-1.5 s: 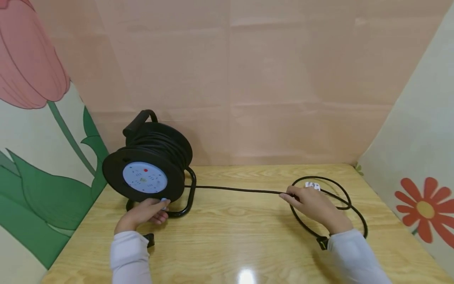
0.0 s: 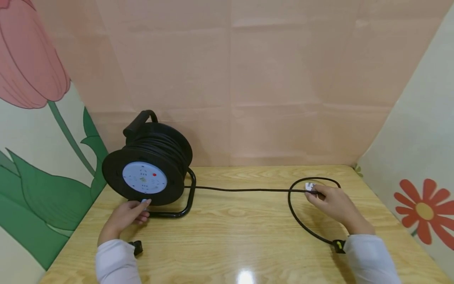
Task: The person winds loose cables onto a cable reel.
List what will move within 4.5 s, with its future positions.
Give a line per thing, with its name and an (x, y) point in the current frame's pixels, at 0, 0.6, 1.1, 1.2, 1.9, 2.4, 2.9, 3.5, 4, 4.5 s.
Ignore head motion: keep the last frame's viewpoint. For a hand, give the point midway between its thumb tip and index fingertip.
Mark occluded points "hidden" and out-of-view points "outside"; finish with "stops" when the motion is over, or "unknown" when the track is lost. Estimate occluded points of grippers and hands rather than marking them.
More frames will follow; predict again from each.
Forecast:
black cable with white plug: (291, 190) (290, 191) (289, 193) (289, 194) (287, 194) (287, 193) (288, 190) (288, 189) (286, 185) (285, 182)
left hand: (160, 206) (153, 204) (143, 201) (141, 200) (129, 189) (121, 182) (119, 179) (118, 167) (120, 161) (124, 156)
right hand: (320, 197) (316, 199) (307, 199) (306, 199) (306, 200) (308, 197) (322, 193) (317, 192) (314, 189) (310, 187)

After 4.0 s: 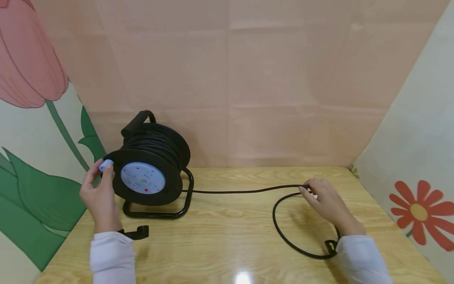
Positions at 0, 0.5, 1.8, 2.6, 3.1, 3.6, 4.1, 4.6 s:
black cable with white plug: (284, 186) (282, 183) (275, 186) (266, 180) (263, 184) (260, 187) (261, 183) (257, 187)
left hand: (118, 161) (123, 156) (148, 156) (162, 161) (172, 164) (173, 167) (183, 177) (187, 185)
right hand: (311, 190) (307, 188) (290, 189) (277, 183) (272, 188) (268, 189) (269, 187) (263, 191)

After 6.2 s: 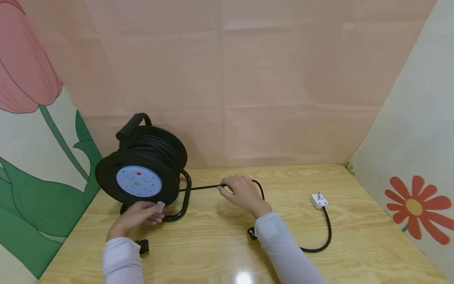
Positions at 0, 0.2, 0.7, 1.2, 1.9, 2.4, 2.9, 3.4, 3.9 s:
black cable with white plug: (261, 189) (260, 192) (258, 200) (259, 208) (257, 213) (286, 245) (223, 196) (245, 197) hidden
left hand: (175, 208) (171, 210) (164, 211) (155, 211) (144, 206) (138, 203) stops
right hand: (231, 188) (227, 187) (223, 185) (217, 189) (210, 194) (217, 202) (238, 201) (259, 203) unknown

